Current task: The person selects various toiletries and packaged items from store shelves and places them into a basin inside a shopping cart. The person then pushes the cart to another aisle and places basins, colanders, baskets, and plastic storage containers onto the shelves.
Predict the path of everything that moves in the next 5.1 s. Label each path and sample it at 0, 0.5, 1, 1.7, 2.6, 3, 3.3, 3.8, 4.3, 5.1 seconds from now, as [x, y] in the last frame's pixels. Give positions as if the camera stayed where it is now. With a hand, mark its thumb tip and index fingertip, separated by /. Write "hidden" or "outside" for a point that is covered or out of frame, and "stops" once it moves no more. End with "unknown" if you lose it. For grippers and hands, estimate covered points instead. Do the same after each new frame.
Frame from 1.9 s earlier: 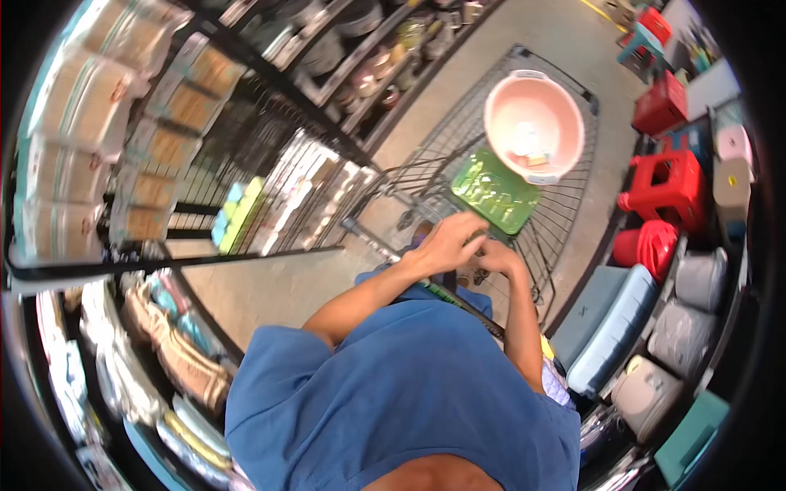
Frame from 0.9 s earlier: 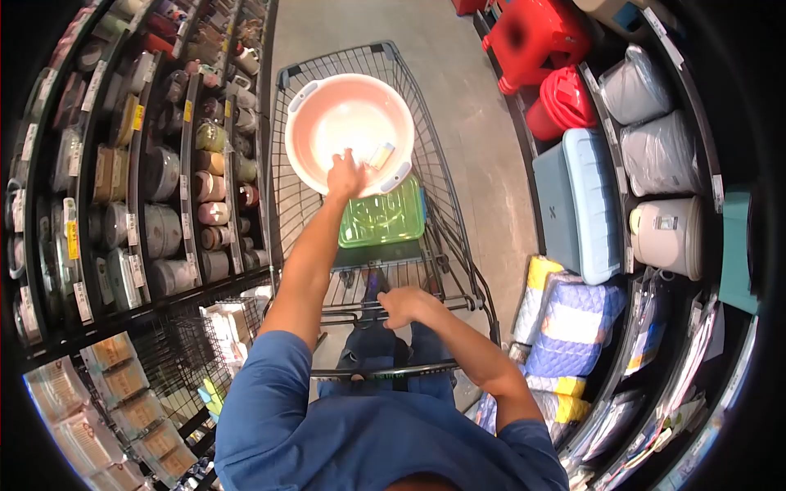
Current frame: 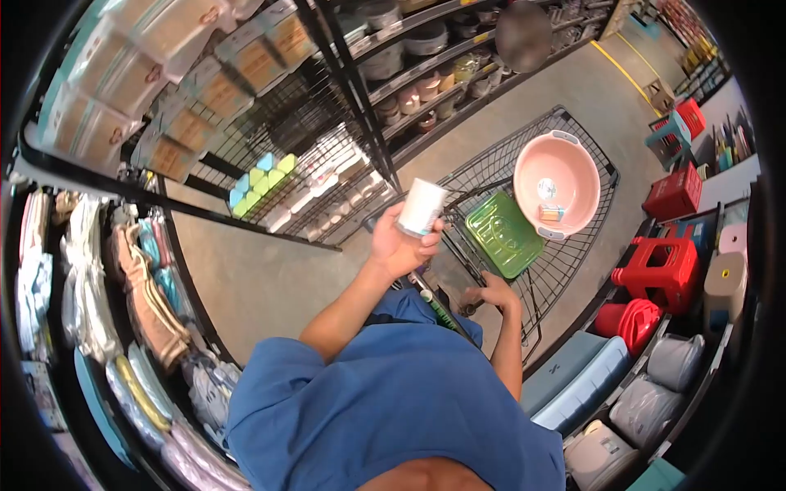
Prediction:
black wire shopping cart: [510, 221] [507, 231] [509, 232] [497, 226] [495, 221] [495, 220] [499, 223] [506, 226] [497, 218] [472, 249]
white cylindrical cotton swab container: [421, 207] [438, 242] [443, 246] [334, 249] hidden hidden hidden hidden hidden [341, 204]
left hand: [406, 199]/[441, 203] [451, 266]/[436, 237] [453, 262]/[433, 231] [334, 246]/[334, 252] [364, 255]/[367, 259] [359, 229]/[355, 228] [352, 224]/[350, 223] [487, 303]/[494, 294] [348, 242]/[346, 242] [353, 210]/[344, 209]

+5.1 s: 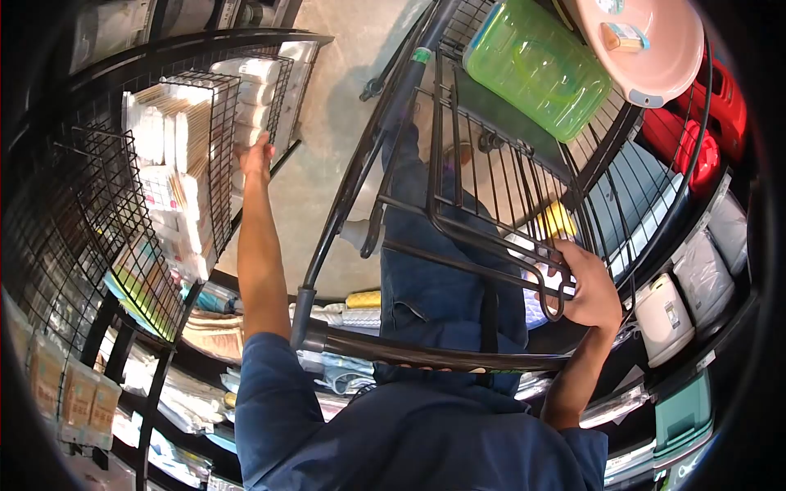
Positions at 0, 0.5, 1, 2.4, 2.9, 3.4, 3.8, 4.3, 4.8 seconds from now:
black wire shopping cart: [516, 160] [510, 160] [510, 161] [490, 153] [495, 150] [551, 170] [583, 202] [601, 191] [596, 228]
white cylindrical cotton swab container: [247, 136] [244, 158] [246, 157] [242, 181] [243, 174] hidden hidden hidden hidden
left hand: [267, 133]/[256, 137] [254, 167]/[237, 179] [258, 152]/[250, 164] [239, 175]/[235, 192] [264, 174]/[238, 180] [394, 246]/[388, 240] [375, 257]/[375, 249] [394, 255]/[394, 246] unknown
right hand: [540, 300]/[551, 248] [545, 301]/[547, 247] [547, 299]/[549, 247] [547, 301]/[549, 248] [544, 305]/[549, 248] [546, 297]/[555, 256] [542, 290]/[542, 247] [541, 277]/[549, 214] [543, 283]/[550, 255]

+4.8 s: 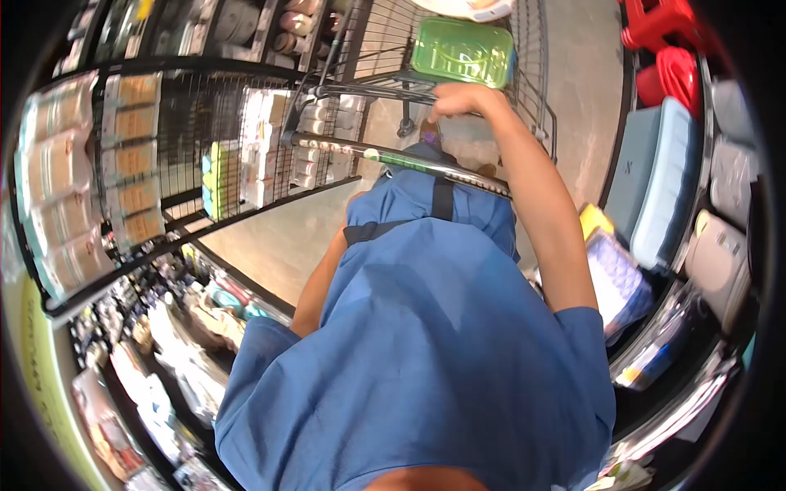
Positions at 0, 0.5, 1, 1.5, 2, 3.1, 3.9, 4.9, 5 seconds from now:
black wire shopping cart: [442, 68] [467, 85] [465, 93] [467, 73] [454, 46] [436, 35] [418, 29] [400, 34] [397, 33]
toothpick holder with blue cap: outside outside outside outside outside [478, 1] outside [215, 146] hidden
right hand: [434, 119]/[448, 113] [445, 122]/[438, 116] [444, 117]/[437, 118] [445, 119]/[440, 118] [443, 121]/[446, 117] [438, 135]/[441, 121] [434, 135]/[435, 120] [439, 126]/[439, 116] [436, 127]/[437, 115]

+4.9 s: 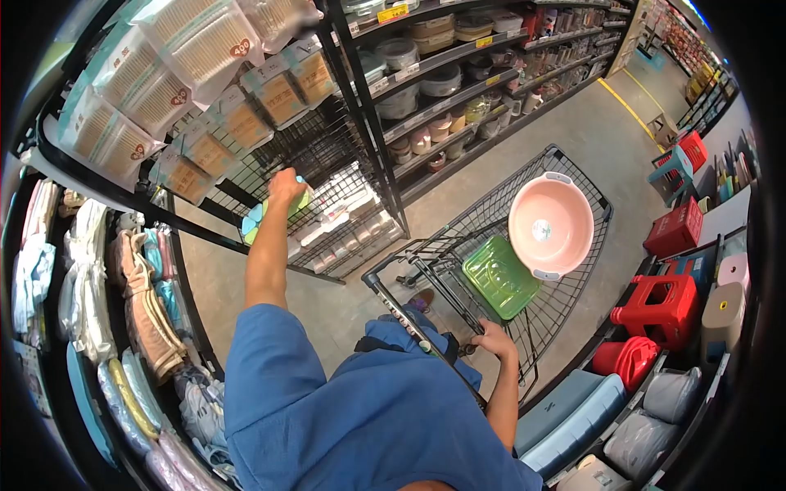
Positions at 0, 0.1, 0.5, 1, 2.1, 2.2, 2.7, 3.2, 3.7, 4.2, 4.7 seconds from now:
black wire shopping cart: [501, 264] [502, 263] [513, 268] [521, 266] [532, 255] [535, 251] [539, 219] [570, 195] [614, 174] [633, 149] [648, 129]
left hand: [305, 186]/[293, 177] [309, 174]/[295, 166] [454, 266]/[456, 250] [483, 322]/[483, 310] [465, 312]/[481, 307] [466, 304]/[483, 301] [490, 272]/[505, 270] [532, 240]/[546, 241] [580, 196]/[586, 198] [614, 165]/[617, 167] [638, 141]/[639, 143]
right hand: [474, 342]/[476, 331] [473, 342]/[476, 332] [470, 339]/[477, 321] [469, 340]/[470, 321] [469, 325]/[474, 316] [470, 320]/[476, 310] [491, 291]/[494, 272] [536, 254]/[535, 239] [581, 216]/[577, 213] [616, 180]/[613, 176] [643, 156]/[642, 158]

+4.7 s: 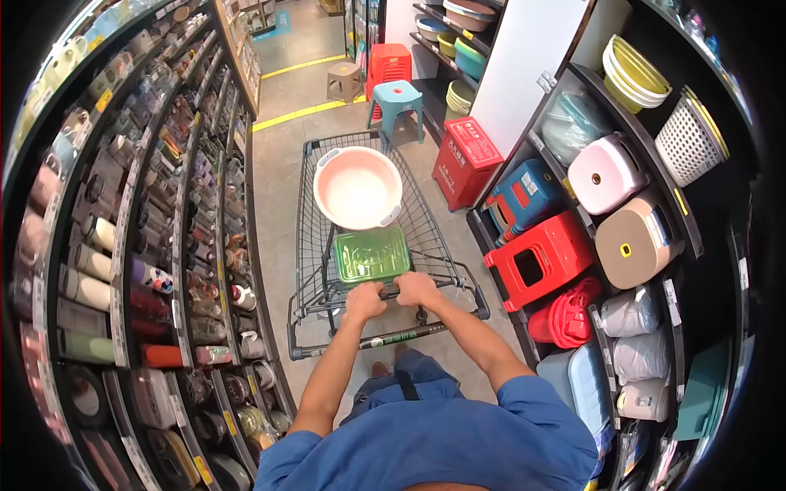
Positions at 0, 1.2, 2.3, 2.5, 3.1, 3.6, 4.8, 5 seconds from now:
black wire shopping cart: [366, 239] [342, 106] [335, 64] [333, 62] [326, 64] [325, 60] [330, 53] [331, 53]
pink plastic basin: [357, 188] [357, 188] [357, 188] [357, 188] [357, 188] [325, 59] stops
left hand: [381, 302]/[383, 293] [345, 136]/[347, 134] [339, 87]/[338, 87] [339, 82]/[337, 82] [341, 81]/[339, 80] [342, 73]/[338, 73] [351, 67]/[347, 69] [351, 68]/[348, 70]
right hand: [403, 298]/[403, 288] [362, 135]/[363, 134] [349, 85]/[349, 86] [347, 84]/[348, 84] [341, 62]/[344, 69] [342, 61]/[345, 69] [337, 58]/[341, 59] [338, 53]/[339, 55]

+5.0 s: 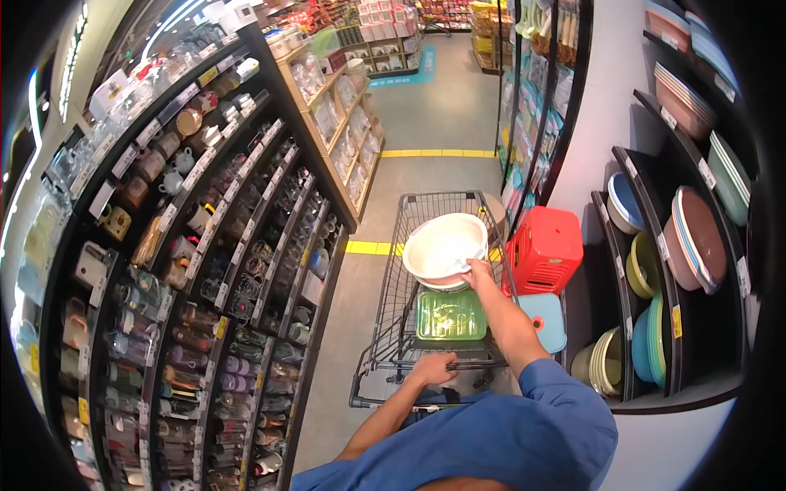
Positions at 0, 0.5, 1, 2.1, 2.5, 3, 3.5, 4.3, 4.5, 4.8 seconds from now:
black wire shopping cart: [442, 298] [447, 307] [453, 312] [462, 296] [467, 288] [463, 289] [458, 288] [440, 286] [449, 291] [454, 294]
pink plastic basin: [446, 250] [449, 198] [523, 188] [625, 166] [647, 155] [652, 161] stops
left hand: [458, 373]/[454, 362] [458, 375]/[453, 365] [456, 372]/[452, 361] [455, 371]/[453, 360] [445, 371]/[446, 359] [441, 372]/[440, 360] [442, 375]/[440, 364] [440, 364]/[444, 353] [438, 295]/[438, 295] [427, 274]/[434, 285]
right hand: [467, 258]/[468, 257] [485, 236]/[478, 235] [556, 243]/[546, 232] [647, 193]/[643, 195] [665, 169]/[663, 172] [670, 174]/[668, 177] [667, 179]/[664, 185] [495, 338]/[493, 330] [470, 354]/[474, 353] [469, 349]/[473, 349]

